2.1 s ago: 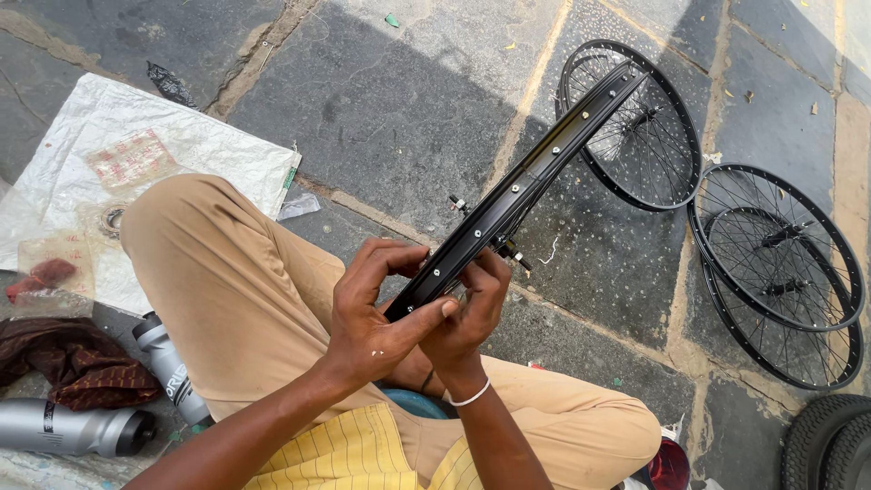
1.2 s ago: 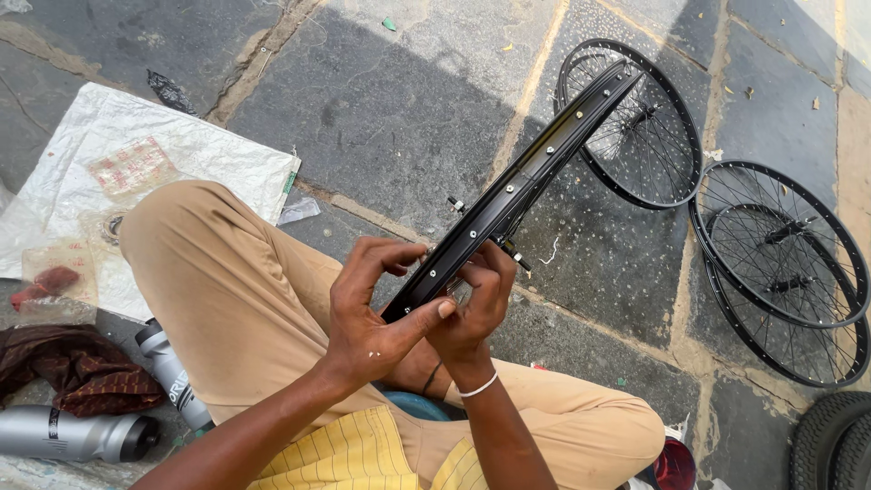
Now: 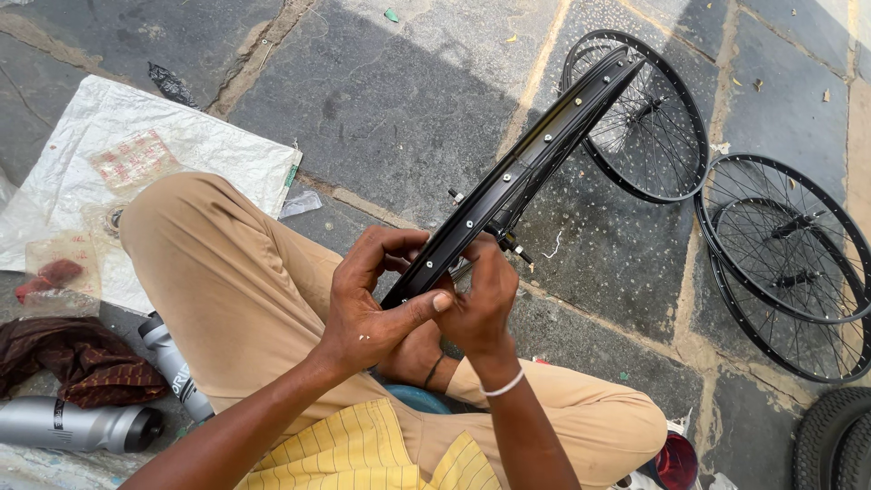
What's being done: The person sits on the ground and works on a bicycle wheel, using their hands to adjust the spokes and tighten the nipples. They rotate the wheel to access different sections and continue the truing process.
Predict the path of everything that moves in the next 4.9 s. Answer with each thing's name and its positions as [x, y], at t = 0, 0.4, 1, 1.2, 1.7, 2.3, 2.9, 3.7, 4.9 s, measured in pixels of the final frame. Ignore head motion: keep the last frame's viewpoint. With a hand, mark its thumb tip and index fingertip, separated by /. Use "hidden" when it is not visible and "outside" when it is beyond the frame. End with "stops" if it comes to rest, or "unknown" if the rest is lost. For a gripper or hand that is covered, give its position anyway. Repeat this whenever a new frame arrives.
left hand: [444, 304]/[426, 249] [457, 281]/[441, 214] [448, 289]/[430, 247] [449, 295]/[446, 245] [450, 288]/[431, 234] [448, 288]/[427, 235] [463, 299]/[452, 261] [453, 292]/[437, 237] [452, 291]/[437, 241]
right hand: [430, 261]/[454, 242] [426, 276]/[450, 262] [446, 291]/[442, 242] [450, 264]/[462, 257] [440, 256]/[466, 253] [429, 257]/[464, 265] [454, 278]/[460, 251] [450, 276]/[466, 242] [434, 278]/[469, 253]

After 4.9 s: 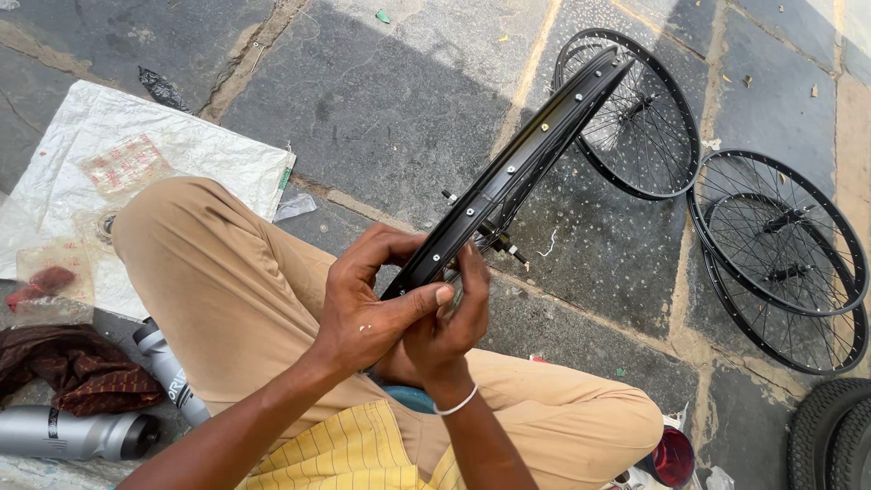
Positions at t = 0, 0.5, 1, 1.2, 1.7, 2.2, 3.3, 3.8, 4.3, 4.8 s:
small metal spoke wrench: hidden hidden hidden hidden hidden [484, 244] [435, 298] [438, 297] stops
left hand: [448, 290]/[432, 240] [457, 298]/[447, 247] [446, 298]/[442, 236] [459, 303]/[447, 263] [452, 305]/[454, 248] [476, 263]/[464, 202] [435, 313]/[423, 258] [436, 311]/[412, 251] [440, 320]/[438, 263] [441, 314]/[441, 262]
right hand: [430, 278]/[464, 253] [448, 262]/[467, 250] [447, 271]/[463, 253] [458, 290]/[446, 245] [428, 291]/[462, 265] [476, 266]/[500, 245] [428, 293]/[438, 278] [420, 278]/[446, 275] [419, 300]/[434, 287] [430, 292]/[443, 280]

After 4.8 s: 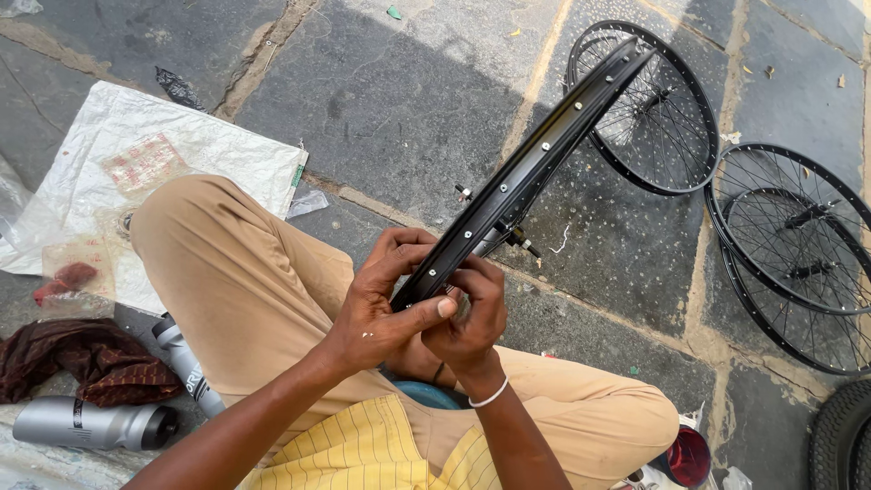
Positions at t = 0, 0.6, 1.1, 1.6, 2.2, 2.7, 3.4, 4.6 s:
black spoked bicycle wheel: [524, 176] [523, 181] [527, 186] [516, 200] [513, 189] [521, 175] [529, 186] [534, 184]
small metal spoke wrench: [452, 293] [453, 288] [481, 264] [426, 276] [441, 257] hidden hidden hidden
left hand: [449, 310]/[449, 258] [445, 302]/[419, 265] [457, 269]/[443, 222] [426, 284]/[412, 260] [430, 284]/[416, 250] [449, 297]/[429, 253] [463, 308]/[444, 239] [470, 298]/[460, 245]
right hand: [438, 288]/[452, 276] [423, 277]/[440, 263] [473, 280]/[503, 263] [436, 285]/[433, 237] [432, 272]/[453, 263] [441, 289]/[448, 243] [449, 280]/[483, 255] [455, 281]/[485, 263]

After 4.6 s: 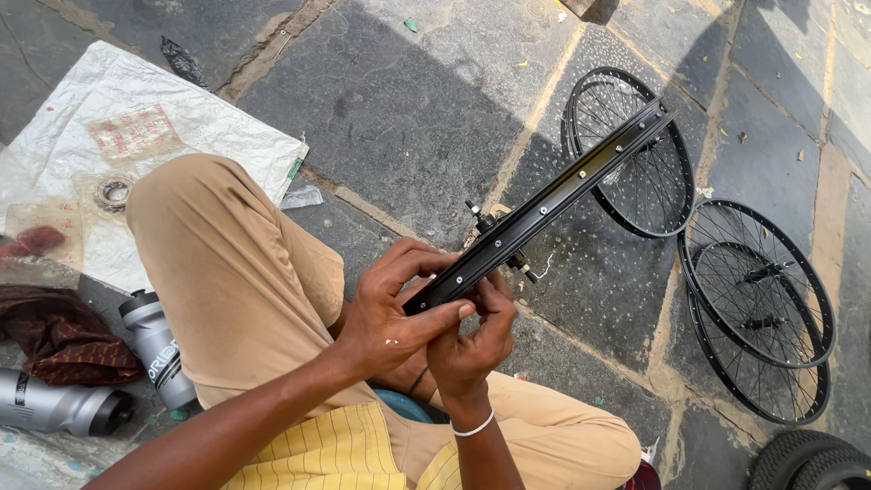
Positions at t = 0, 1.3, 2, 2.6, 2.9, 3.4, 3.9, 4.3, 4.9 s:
left hand: [465, 309]/[460, 257] [490, 268]/[480, 224] [453, 291]/[450, 243] [460, 296]/[461, 234] [460, 295]/[442, 240] [462, 297]/[452, 244] [469, 293]/[460, 238] [466, 299]/[468, 235] [475, 298]/[459, 237]
right hand: [450, 291]/[480, 277] [475, 282]/[489, 270] [450, 266]/[456, 253] [461, 279]/[478, 268] [451, 260]/[475, 268] [445, 283]/[485, 264] [459, 258]/[480, 248] [455, 275]/[465, 258] [459, 272]/[472, 258]

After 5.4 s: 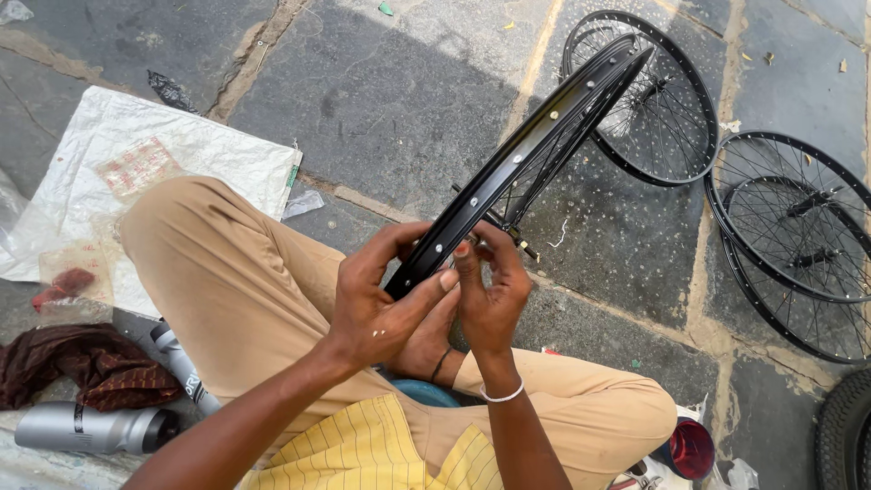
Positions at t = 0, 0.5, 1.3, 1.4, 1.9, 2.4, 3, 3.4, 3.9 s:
small metal spoke wrench: [471, 245] [441, 268] hidden hidden hidden hidden hidden hidden hidden
left hand: [453, 279]/[439, 229] [434, 289]/[417, 251] [459, 297]/[451, 243] [456, 306]/[460, 252] [447, 284]/[433, 231] [455, 299]/[445, 248] [455, 287]/[441, 239] [454, 287]/[438, 241] [462, 308]/[449, 250]
right hand: [461, 253]/[470, 234] [447, 281]/[443, 247] [439, 276]/[465, 263] [440, 273]/[462, 266] [431, 259]/[461, 256] [450, 273]/[472, 248] [440, 263]/[470, 258] [437, 265]/[470, 262] [432, 287]/[472, 266]

